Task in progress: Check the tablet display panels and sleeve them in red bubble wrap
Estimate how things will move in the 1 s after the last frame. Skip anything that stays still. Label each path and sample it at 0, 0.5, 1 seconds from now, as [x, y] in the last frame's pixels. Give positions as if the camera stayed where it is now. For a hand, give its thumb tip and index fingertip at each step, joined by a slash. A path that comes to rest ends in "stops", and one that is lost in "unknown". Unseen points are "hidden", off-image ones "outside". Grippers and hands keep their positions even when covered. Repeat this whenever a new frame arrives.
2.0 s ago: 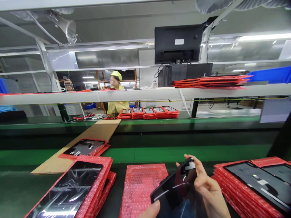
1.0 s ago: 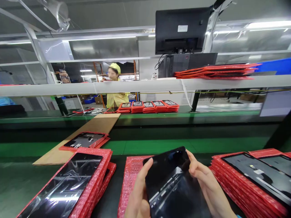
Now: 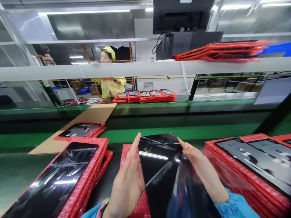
black tablet display panel: [170, 179] [154, 180] [141, 187]
red bubble wrap sleeve: [127, 163] [127, 163] [166, 182]
left hand: [130, 148]/[139, 135] [123, 161]/[117, 148] [121, 185]/[117, 191]
right hand: [183, 148]/[184, 148] [165, 148]/[163, 139] [173, 152]/[172, 144]

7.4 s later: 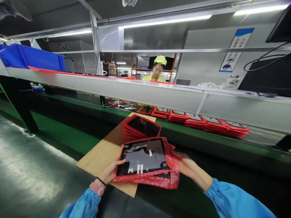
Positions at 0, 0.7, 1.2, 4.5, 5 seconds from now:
small stack of panels in red bubble wrap: [144, 160] outside outside hidden hidden
empty red bubble wrap sleeve: [169, 173] outside hidden hidden hidden
left hand: [128, 158]/[130, 156] outside outside unknown
right hand: [169, 149]/[166, 150] [171, 178]/[167, 174] unknown

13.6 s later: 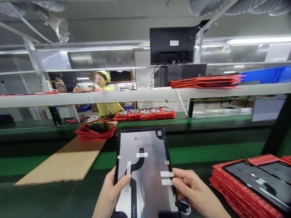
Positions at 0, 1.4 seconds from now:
silver-backed tablet display panel: [144, 174] [152, 173]
left hand: [131, 170]/[131, 161] [153, 203]/[150, 189]
right hand: [169, 178]/[162, 181] [181, 196]/[162, 162]

